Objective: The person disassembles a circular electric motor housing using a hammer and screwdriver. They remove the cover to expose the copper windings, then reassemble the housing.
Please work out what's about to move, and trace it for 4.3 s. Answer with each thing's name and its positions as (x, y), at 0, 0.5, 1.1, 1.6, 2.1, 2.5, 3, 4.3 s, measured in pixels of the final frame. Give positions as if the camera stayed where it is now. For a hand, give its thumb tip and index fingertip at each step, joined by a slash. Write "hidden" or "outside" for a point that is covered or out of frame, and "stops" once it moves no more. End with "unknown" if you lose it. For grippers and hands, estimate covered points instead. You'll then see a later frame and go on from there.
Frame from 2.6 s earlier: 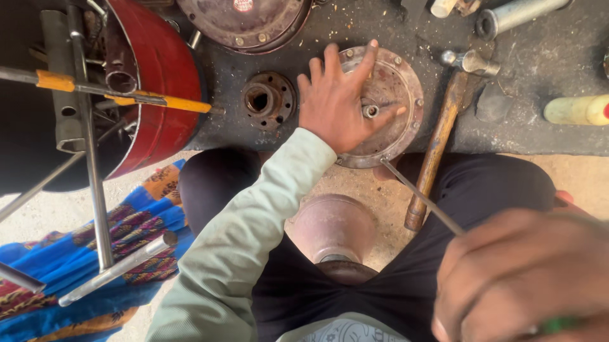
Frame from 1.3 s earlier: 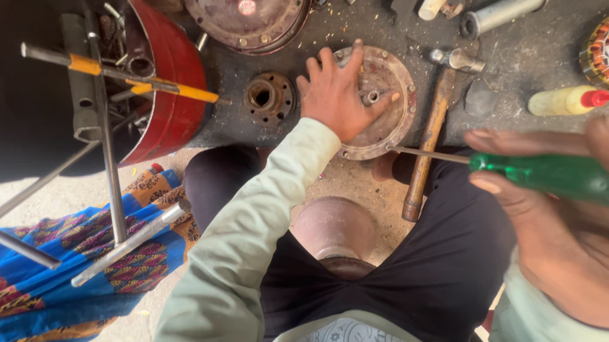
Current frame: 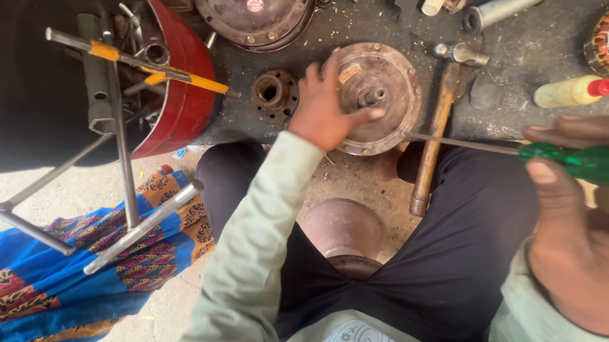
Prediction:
green-handled screwdriver: (519, 152) (471, 187) (432, 174) (412, 178) (397, 176) (371, 194) (530, 113) (434, 56)
left hand: (372, 114)/(333, 53) (327, 133)/(329, 136) (336, 127)/(333, 134) (337, 127)/(335, 131) (335, 127)/(334, 128) (336, 129)/(333, 132) (351, 124)/(336, 86) (395, 112)/(327, 42)
right hand: (536, 168)/(557, 152) (488, 202)/(498, 188) (438, 193)/(469, 174) (424, 192)/(458, 157) (408, 193)/(427, 150) (372, 209)/(350, 182) (589, 142)/(606, 125) (428, 97)/(437, 75)

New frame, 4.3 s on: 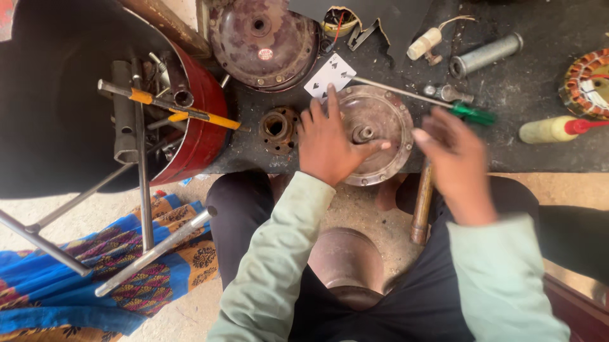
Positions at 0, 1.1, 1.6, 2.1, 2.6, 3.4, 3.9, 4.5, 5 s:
green-handled screwdriver: (426, 99) (426, 99) (426, 99) (426, 99) (426, 99) (426, 99) (429, 100) (546, 120) (514, 113)
left hand: (393, 146)/(330, 85) (384, 144)/(333, 88) (371, 153)/(332, 92) (358, 145)/(333, 92) (354, 149)/(349, 88) (383, 135)/(343, 88) (377, 142)/(343, 90) (379, 140)/(345, 91) (381, 140)/(346, 90)
right hand: (422, 133)/(429, 114) (379, 123)/(395, 92) (383, 142)/(367, 123) (337, 127)/(359, 145) (348, 145)/(366, 148) (403, 139)/(415, 126) (452, 129)/(470, 110) outside outside/(589, 103)

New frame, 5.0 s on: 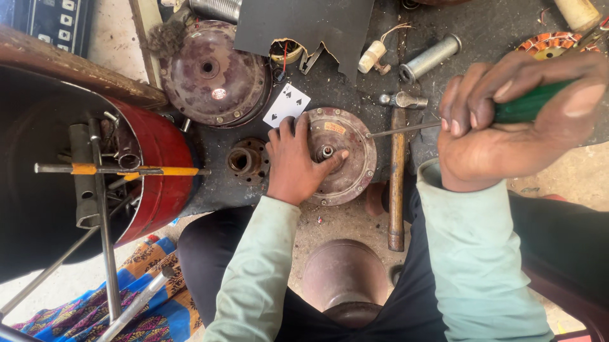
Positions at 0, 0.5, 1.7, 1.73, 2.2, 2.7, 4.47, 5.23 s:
green-handled screwdriver: (442, 123) (438, 128) (442, 121) (445, 118) (454, 112) (443, 113) (375, 54) (431, 51)
left hand: (345, 156)/(303, 114) (344, 157)/(304, 115) (326, 156)/(334, 131) (327, 157)/(334, 132) (332, 158)/(332, 140) (349, 158)/(311, 102) (349, 156)/(325, 102) (323, 149)/(329, 125)
right hand: (602, 104)/(506, 103) (576, 110)/(500, 104) (574, 108)/(498, 97) (575, 102)/(499, 94) (566, 97)/(499, 93) (543, 119)/(486, 107) outside/(475, 2) (552, 17)/(520, 18)

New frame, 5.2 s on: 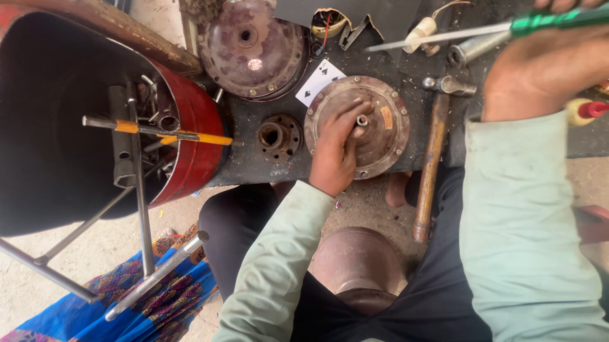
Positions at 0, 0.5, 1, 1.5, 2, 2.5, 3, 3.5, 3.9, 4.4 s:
green-handled screwdriver: (495, 28) (409, 73) stops
left hand: (356, 131)/(365, 106) (363, 129)/(356, 109) (365, 130)/(357, 109) (314, 165)/(307, 152) (312, 140)/(308, 135) (386, 147)/(329, 76) (381, 149)/(331, 77) (359, 141)/(333, 77) (356, 140)/(335, 76) (356, 136)/(335, 76)
right hand: outside (455, 52)/(489, 21) (360, 78)/(367, 75) (402, 141)/(409, 131) (387, 164)/(391, 157) (347, 80)/(375, 70) (339, 86)/(383, 73) (353, 135)/(350, 116) (341, 133)/(356, 111) (345, 131)/(374, 114)

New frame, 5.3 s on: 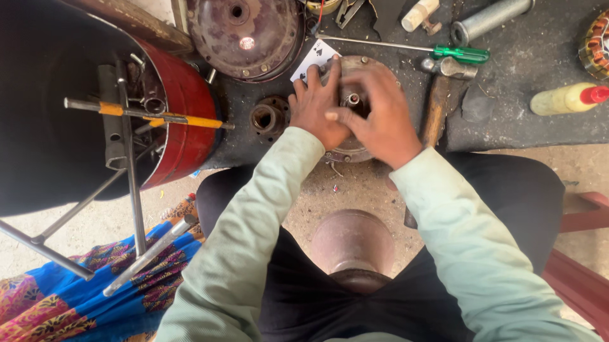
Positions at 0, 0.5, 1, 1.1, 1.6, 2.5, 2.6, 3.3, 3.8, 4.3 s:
left hand: (355, 121)/(334, 56) (352, 120)/(334, 55) (380, 134)/(337, 50) (380, 133)/(335, 51) (380, 134)/(337, 52) (304, 131)/(302, 108) (304, 133)/(303, 108) (303, 121)/(300, 111) (412, 156)/(415, 144) (421, 149)/(411, 134)
right hand: (335, 114)/(351, 89) (343, 108)/(339, 83) (379, 53)/(379, 23) (371, 58)/(369, 33) (361, 56)/(361, 50) (416, 125)/(413, 122) (395, 143)/(400, 133) (382, 153)/(382, 144) (475, 105)/(483, 100) (482, 105)/(489, 80)

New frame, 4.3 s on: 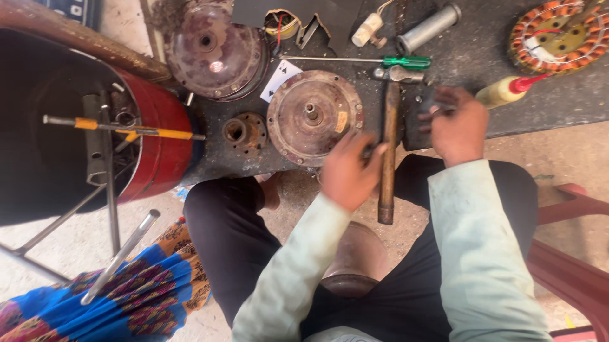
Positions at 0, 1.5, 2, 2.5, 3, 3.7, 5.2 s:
left hand: (380, 147)/(370, 135) (335, 138)/(292, 84) (337, 138)/(292, 84) (343, 126)/(290, 82) (337, 121)/(286, 87) (341, 122)/(289, 85) (344, 124)/(291, 86)
right hand: (433, 105)/(435, 83) (300, 90)/(327, 63) (302, 94)/(327, 67) (309, 104)/(324, 66) (308, 102)/(322, 64) (310, 104)/(332, 69) (315, 104)/(330, 68)

